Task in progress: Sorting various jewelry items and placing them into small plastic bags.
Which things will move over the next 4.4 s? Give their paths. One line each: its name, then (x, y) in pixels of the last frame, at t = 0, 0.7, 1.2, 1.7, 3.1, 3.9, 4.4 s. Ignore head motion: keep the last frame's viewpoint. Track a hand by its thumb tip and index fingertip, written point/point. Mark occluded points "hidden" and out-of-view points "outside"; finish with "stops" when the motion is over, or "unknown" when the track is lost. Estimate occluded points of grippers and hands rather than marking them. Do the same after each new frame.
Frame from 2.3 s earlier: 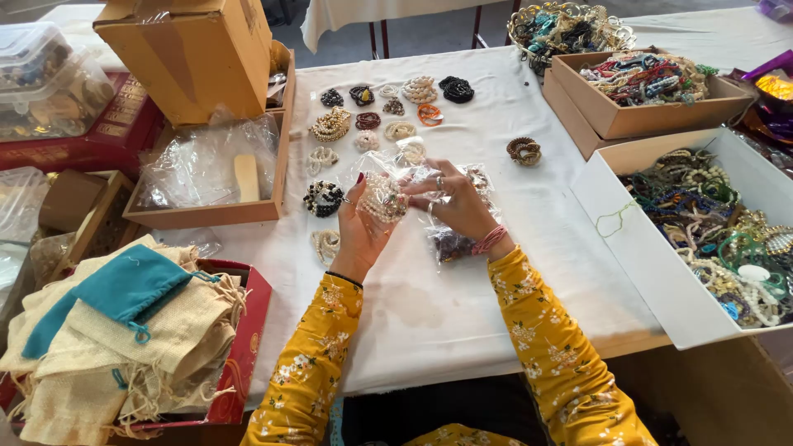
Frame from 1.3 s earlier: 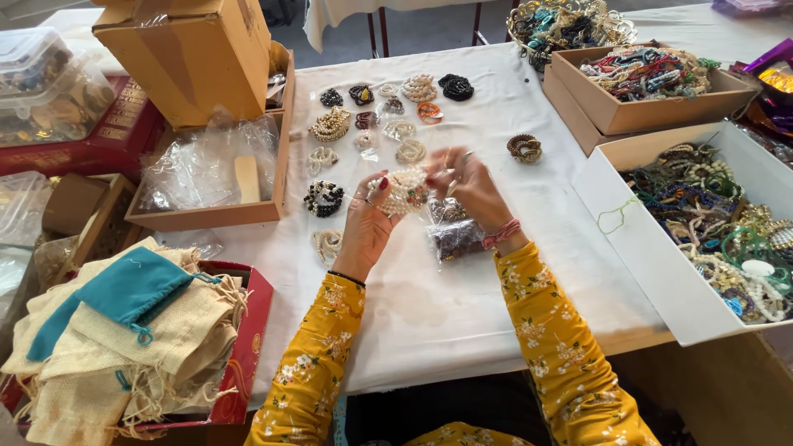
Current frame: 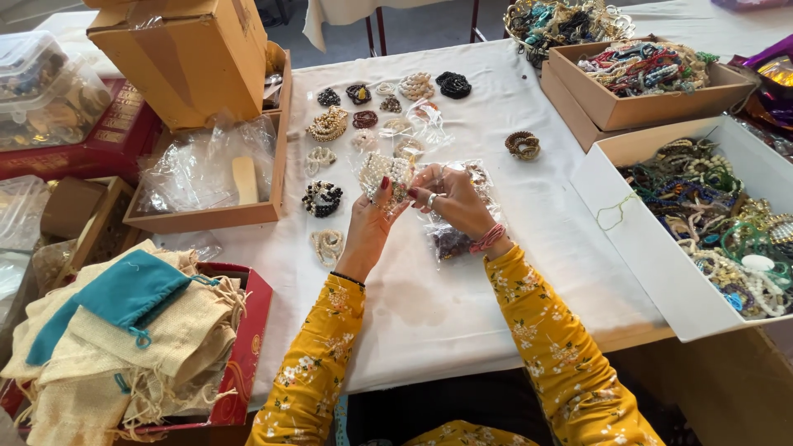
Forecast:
white pearl bracelet: (385, 176) (386, 175) (384, 175) (390, 173) (415, 201) (403, 193) (398, 198)
small clear plastic bag: (400, 149) (387, 150) (386, 150) (392, 147) (404, 197) (401, 187) (398, 193)
left hand: (383, 183)/(393, 186) (380, 182)/(381, 171) (390, 188)/(390, 172) (392, 190)/(392, 170) (353, 169)/(361, 178) (382, 182)/(384, 167) (384, 182)/(388, 178)
right hand: (413, 192)/(414, 190) (411, 193)/(417, 190) (418, 184)/(423, 183) (430, 172)/(429, 171) (442, 159)/(442, 162) (434, 161)/(421, 167) (426, 174)/(415, 174)

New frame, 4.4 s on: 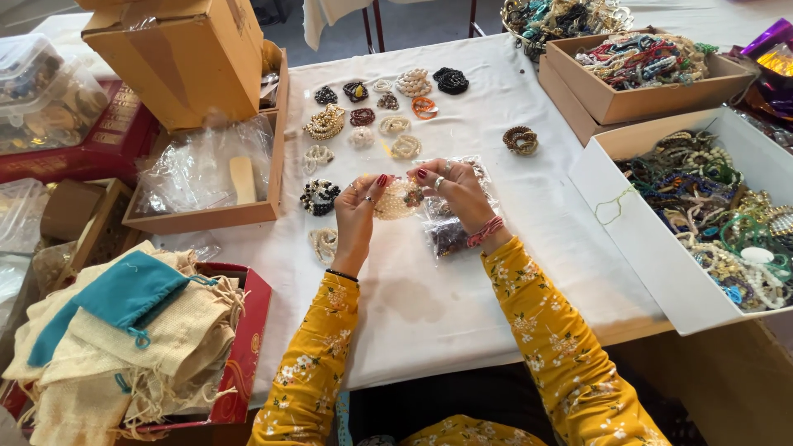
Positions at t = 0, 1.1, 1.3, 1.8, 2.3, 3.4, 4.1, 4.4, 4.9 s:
white pearl bracelet: (396, 197) (397, 195) (400, 195) (401, 193) (402, 195) (478, 132) (451, 201) (454, 201) (419, 185)
small clear plastic bag: (396, 192) (394, 190) (396, 191) (399, 188) (399, 192) (472, 129) (448, 198) (448, 198) (414, 183)
left hand: (382, 182)/(387, 178) (366, 178)/(346, 153) (367, 188)/(374, 160) (381, 185)/(376, 162) (382, 179)/(371, 184) (383, 186)/(372, 173) (392, 190)/(383, 179) (404, 196)/(387, 179) (400, 190)/(395, 176)
right hand: (423, 173)/(413, 173) (438, 159)/(451, 149) (441, 169)/(426, 165) (429, 179)/(426, 149) (437, 175)/(430, 169) (513, 134)/(512, 111) (477, 184)/(472, 177) (476, 186)/(474, 181) (452, 185)/(448, 173)

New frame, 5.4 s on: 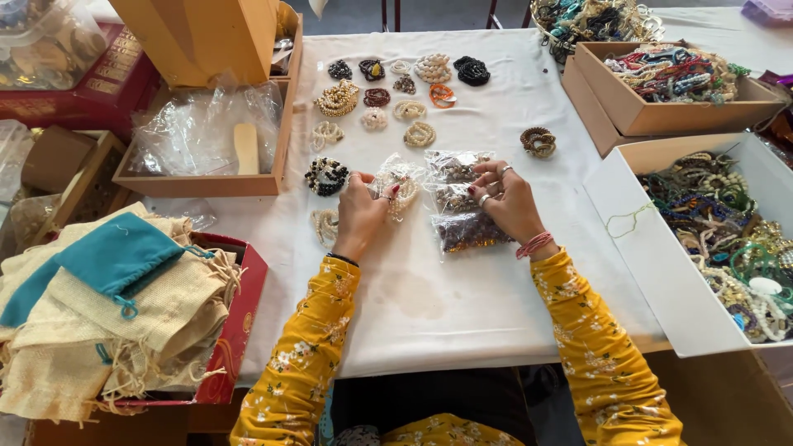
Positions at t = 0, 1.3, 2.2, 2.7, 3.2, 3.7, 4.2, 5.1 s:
white pearl bracelet: (396, 188) hidden (383, 169) stops
small clear plastic bag: (398, 185) (374, 173) (387, 164) stops
small clear plastic bag: hidden hidden (304, 125) (429, 185) (430, 183) (448, 208) stops
left hand: (394, 188)/(369, 179) (404, 185)/(397, 156) (345, 139)/(343, 131) (440, 190)/(414, 152) (399, 166)/(378, 150) (458, 207)/(443, 177) (431, 186)/(425, 194) (430, 186)/(427, 181)
right hand: (475, 189)/(477, 172) (460, 200)/(459, 193) (452, 195)/(456, 181) (484, 174)/(470, 172) (468, 179)/(463, 182) (455, 196)/(463, 198) (476, 189)/(466, 187) (444, 199)/(445, 185)

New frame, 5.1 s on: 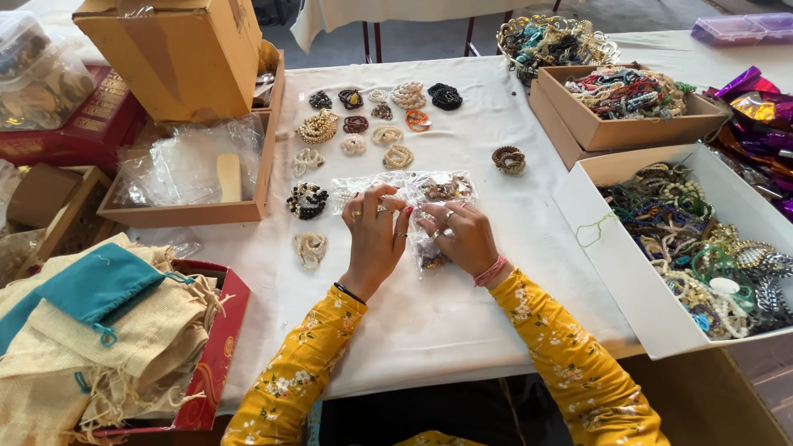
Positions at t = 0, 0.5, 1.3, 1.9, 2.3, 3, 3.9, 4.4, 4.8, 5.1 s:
small clear plastic bag: (423, 232) (426, 223) (425, 229) (439, 233) (432, 232) (426, 241) (402, 216) (408, 218) (387, 191) (385, 196)
black bead strand bundle: (445, 97) (445, 97) (445, 97) (445, 97) (445, 97) (445, 97) (445, 97) (445, 80) (436, 90) (365, 15)
left hand: (406, 210)/(404, 205) (417, 220)/(414, 215) (422, 227)/(424, 214) (440, 261)/(441, 197) (434, 242)/(449, 204) (426, 263)/(437, 196) (434, 234)/(372, 181) (438, 246)/(383, 193) (419, 215)/(363, 163) (414, 217)/(361, 164)
right hand: (423, 221)/(423, 208) (439, 210)/(428, 198) (425, 241)/(418, 237) (436, 227)/(418, 218) (435, 241)/(425, 217) (440, 246)/(417, 221) (477, 126)/(495, 86) (476, 120)/(475, 109) (472, 124)/(468, 115) (489, 96)/(481, 81)

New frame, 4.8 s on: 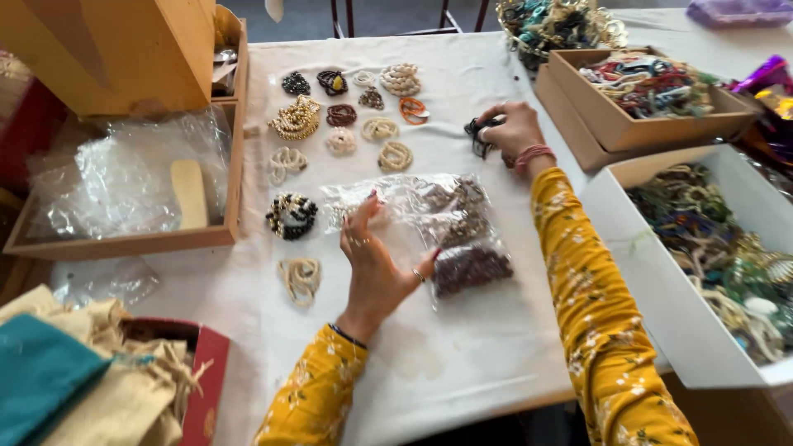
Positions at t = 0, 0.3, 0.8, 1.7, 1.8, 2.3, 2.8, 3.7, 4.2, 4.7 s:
small clear plastic bag: (400, 232) (396, 233) (397, 235) (376, 234) (375, 233) (372, 219) (389, 235) (384, 237) (395, 236) (398, 250)
black bead strand bundle: (483, 134) (538, 176) (511, 379) (516, 369) (511, 390) (442, 333) (448, 313) (424, 304) (485, 316) (461, 320)
left hand: (436, 256)/(372, 200) (428, 255)/(367, 198) (429, 262)/(372, 203) (403, 240)/(336, 205) (367, 232)/(339, 209) (367, 241)/(360, 198) (380, 238)/(391, 211) (366, 222)/(377, 205) (338, 211)/(388, 205) (378, 232)/(383, 233)
right hand: (484, 135)/(480, 123) (528, 124)/(517, 104) (473, 178)/(459, 154) (456, 218)/(457, 186) (456, 224)/(456, 184) (433, 242)/(420, 185) (449, 221)/(422, 185) (399, 265)/(399, 232) (441, 232)/(430, 221) (442, 244)/(429, 210)

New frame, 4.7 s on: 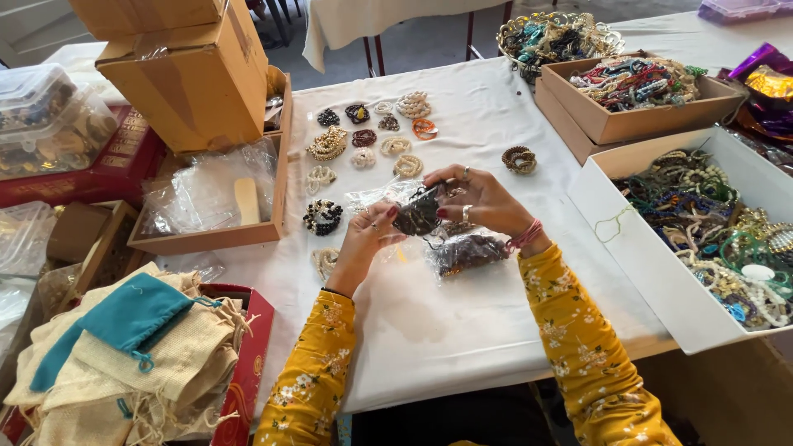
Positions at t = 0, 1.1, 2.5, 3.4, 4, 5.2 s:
small clear plastic bag: (409, 223) (407, 211) (417, 217) (407, 229) (411, 202) (392, 197)
black bead strand bundle: (420, 211) (429, 219) (428, 232) (413, 239) (413, 205) (390, 202)
left hand: (394, 213)/(399, 215) (373, 199)/(360, 185) (386, 209)/(383, 197) (349, 195)/(359, 192) (403, 224)/(397, 199) (383, 206)/(375, 195)
right hand: (441, 208)/(429, 183) (441, 208)/(434, 193) (450, 207)/(434, 198) (435, 228)/(428, 223) (428, 212)/(424, 189) (427, 214)/(420, 194)

